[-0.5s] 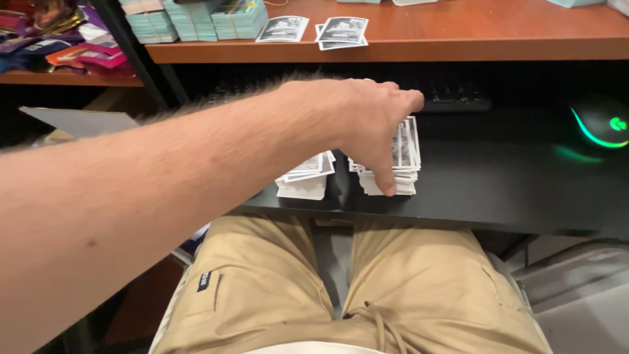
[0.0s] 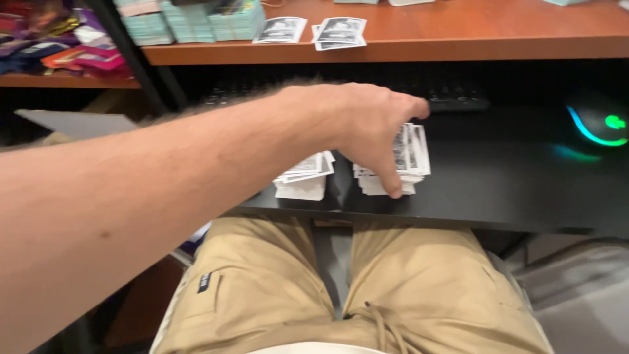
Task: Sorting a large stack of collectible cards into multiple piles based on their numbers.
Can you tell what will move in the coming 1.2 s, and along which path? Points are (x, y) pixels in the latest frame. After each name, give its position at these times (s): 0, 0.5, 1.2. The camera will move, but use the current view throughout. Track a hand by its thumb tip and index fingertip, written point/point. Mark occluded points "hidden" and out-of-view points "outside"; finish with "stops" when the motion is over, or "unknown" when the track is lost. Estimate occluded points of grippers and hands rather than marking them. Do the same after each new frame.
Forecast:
stack of black-and-white cards: (393, 159) (410, 175) (448, 158)
left hand: (394, 199)/(417, 113) (399, 230)/(423, 118) (467, 213)/(390, 104)

